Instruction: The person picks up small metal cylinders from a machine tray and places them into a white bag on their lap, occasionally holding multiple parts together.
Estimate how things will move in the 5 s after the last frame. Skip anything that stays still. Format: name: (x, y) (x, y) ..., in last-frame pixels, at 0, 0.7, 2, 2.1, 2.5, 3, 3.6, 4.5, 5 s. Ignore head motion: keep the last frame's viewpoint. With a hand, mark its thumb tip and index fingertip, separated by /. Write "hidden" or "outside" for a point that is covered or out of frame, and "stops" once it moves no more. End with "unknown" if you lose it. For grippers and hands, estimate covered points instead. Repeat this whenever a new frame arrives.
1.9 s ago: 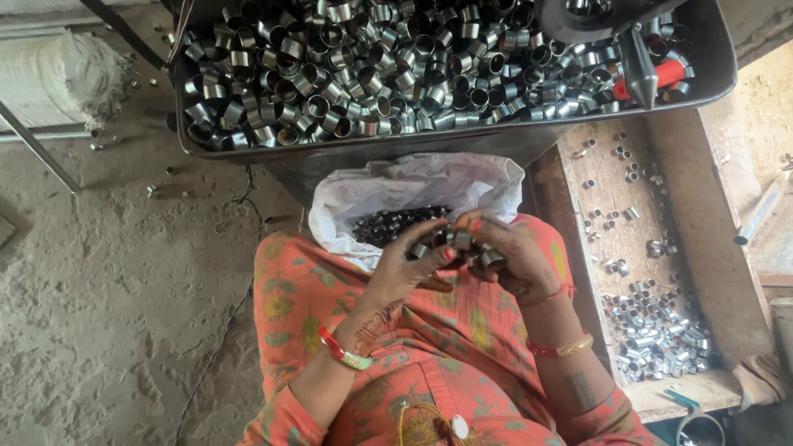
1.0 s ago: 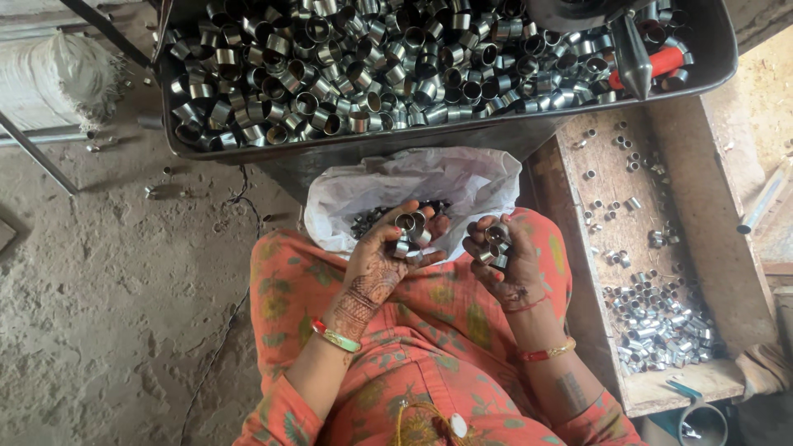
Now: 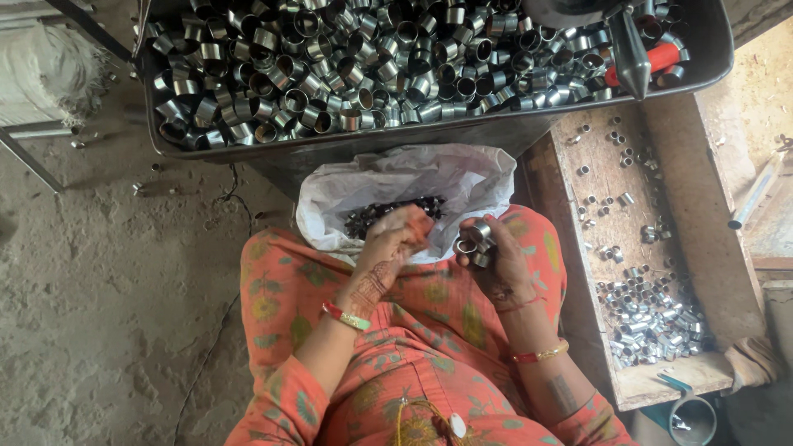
handful of metal cylinders: (476, 243) (435, 250) (521, 235) (467, 248) (423, 257) (404, 213) hidden hidden hidden
handful of metal cylinders: hidden hidden hidden hidden hidden hidden hidden (510, 44) (410, 228)
left hand: (412, 232)/(419, 207) (415, 261)/(437, 228) (419, 244)/(444, 242) (416, 239)/(449, 246) (411, 233)/(435, 236) (383, 196)/(408, 200) (360, 202)/(383, 207) (378, 214)/(398, 215) (382, 194)/(411, 210)
right hand: (491, 218)/(472, 227) (454, 233)/(449, 216) (550, 197)/(514, 199) (482, 207)/(456, 210) (461, 208)/(440, 207) (428, 120)/(465, 42) (399, 109)/(419, 2) (531, 9)/outside (428, 225)/(408, 200)

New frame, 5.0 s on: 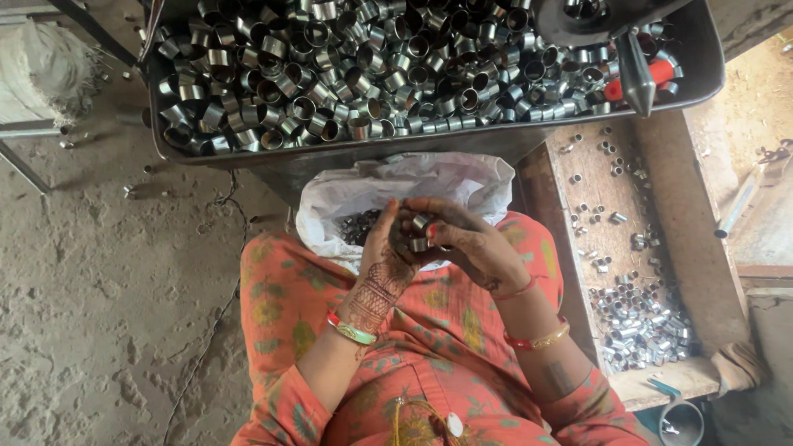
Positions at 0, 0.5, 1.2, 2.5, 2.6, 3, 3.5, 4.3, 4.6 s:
handful of metal cylinders: (418, 234) (435, 256) (423, 266) hidden hidden hidden hidden hidden hidden
left hand: (390, 199)/(418, 215) (418, 239)/(439, 249) (412, 237)/(434, 243) (361, 217)/(385, 217) (350, 220)/(376, 221) (377, 232)/(396, 236) (396, 240)/(404, 236) (397, 302)/(404, 296) (380, 267)/(397, 254)
right hand: (438, 232)/(417, 206) (444, 249)/(434, 224) (452, 245)/(445, 237) (437, 238)/(431, 234) (444, 235)/(438, 227) (445, 235)/(435, 223) (485, 104)/(491, 88) (483, 65)/(508, 16) outside

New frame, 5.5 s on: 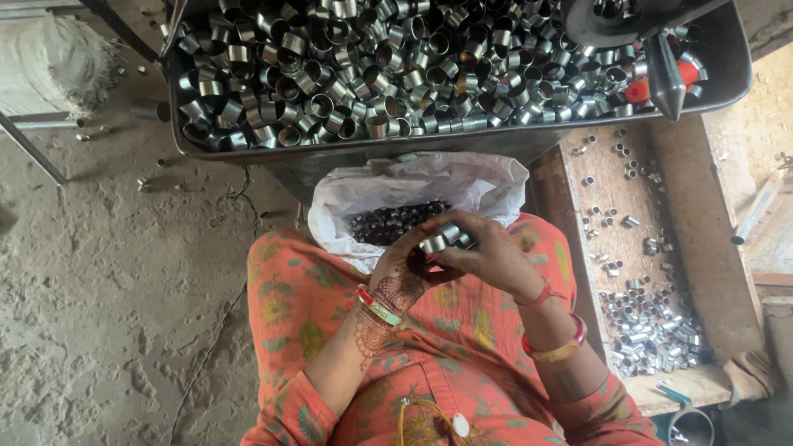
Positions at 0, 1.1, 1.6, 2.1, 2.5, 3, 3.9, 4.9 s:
handful of metal cylinders: (442, 240) (456, 248) (489, 231) (469, 216) (450, 218) hidden hidden hidden
handful of metal cylinders: hidden hidden hidden hidden hidden hidden (540, 112) (436, 254)
left hand: (416, 229)/(437, 230) (438, 250)/(446, 244) (407, 208)/(410, 208) (389, 220)/(406, 227) (396, 213)/(422, 220) (422, 239)/(443, 240) (406, 227)/(437, 232) (421, 225)/(452, 231)
right hand: (437, 257)/(433, 229) (450, 266)/(464, 241) (514, 208)/(483, 204) (501, 194)/(470, 193) (442, 214)/(443, 195) (497, 109)/(545, 60) (545, 81)/(540, 67) (456, 235)/(434, 221)

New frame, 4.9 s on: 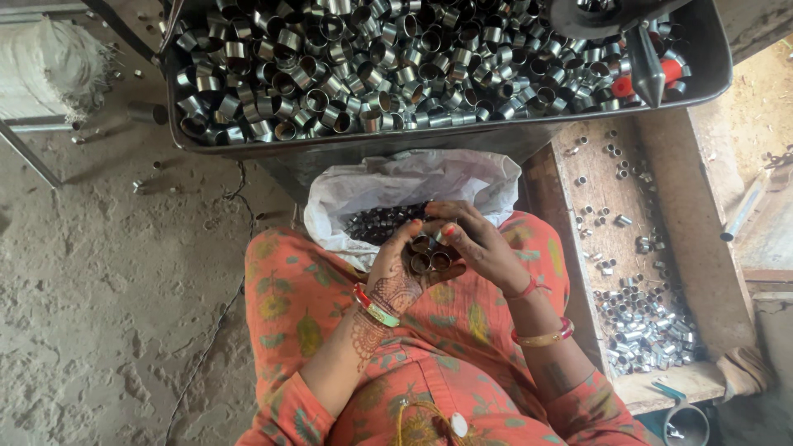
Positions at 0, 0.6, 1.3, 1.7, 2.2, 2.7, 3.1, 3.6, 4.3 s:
left hand: (414, 223)/(445, 228) (424, 232)/(441, 225) (411, 211)/(428, 213) (400, 210)/(407, 200) (385, 220)/(390, 209) (373, 234)/(372, 234) (404, 218)/(394, 225) (413, 232)/(423, 233) (385, 231)/(394, 232)
right hand: (448, 232)/(427, 219) (477, 215)/(448, 212) (436, 235)/(439, 209) (465, 211)/(453, 204) (448, 220)/(446, 207) (450, 229)/(451, 223) (433, 237)/(439, 216) (413, 256)/(415, 201) (481, 113)/(488, 64)

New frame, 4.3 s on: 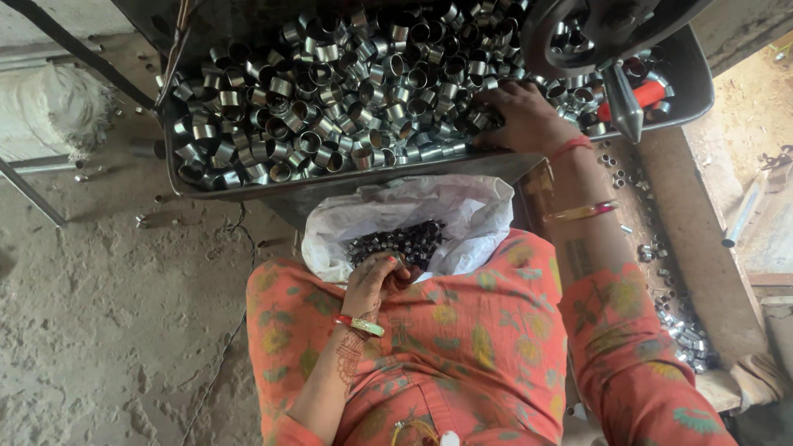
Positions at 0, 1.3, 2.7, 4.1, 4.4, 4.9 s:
handful of metal cylinders: (488, 116) (421, 268) hidden hidden hidden hidden
handful of metal cylinders: hidden hidden (482, 115) (449, 260) (497, 259) (788, 153)
left hand: (388, 260)/(397, 260) (404, 244)/(426, 240) (404, 245)/(411, 241) (424, 241)/(440, 243) (484, 246)/(495, 249) outside
right hand: (476, 142)/(480, 96) (434, 259)/(425, 245) (460, 140)/(499, 94) (452, 266)/(453, 239) (525, 254)/(523, 235) outside

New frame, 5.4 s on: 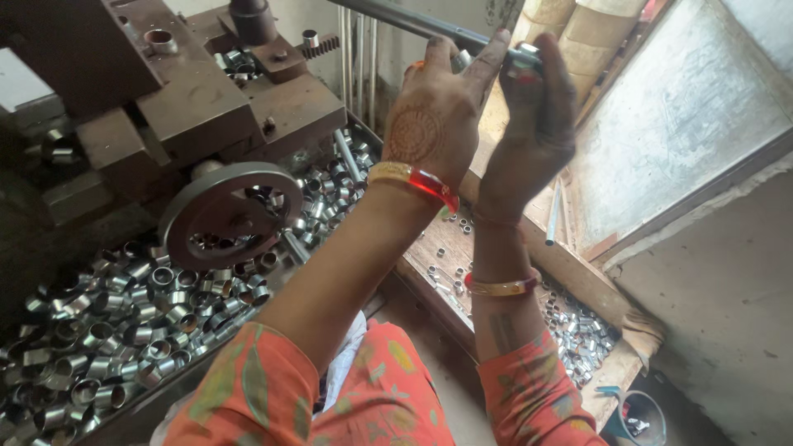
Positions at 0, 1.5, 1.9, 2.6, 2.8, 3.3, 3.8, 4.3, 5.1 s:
handful of metal cylinders: (460, 59) (285, 408) (272, 402) hidden hidden hidden hidden hidden hidden
handful of metal cylinders: hidden hidden hidden hidden (262, 272) (244, 353) (266, 419) (272, 438) (271, 421)
handful of metal cylinders: hidden hidden hidden hidden hidden hidden hidden (314, 386) (367, 387)
left hand: (468, 80)/(502, 27) (263, 403)/(279, 376) (251, 398)/(256, 375) (219, 431)/(228, 412) (237, 431)/(245, 413) (183, 416)/(225, 386) (241, 414)/(254, 382) (246, 423)/(264, 409) (245, 410)/(258, 400)
right hand: (526, 77)/(551, 42) (308, 292)/(301, 293) (239, 280)/(242, 245) (242, 332)/(226, 266) (259, 307)/(251, 261) (248, 336)/(232, 312) (279, 426)/(252, 405) (310, 368)/(299, 368) (365, 365)/(348, 374)

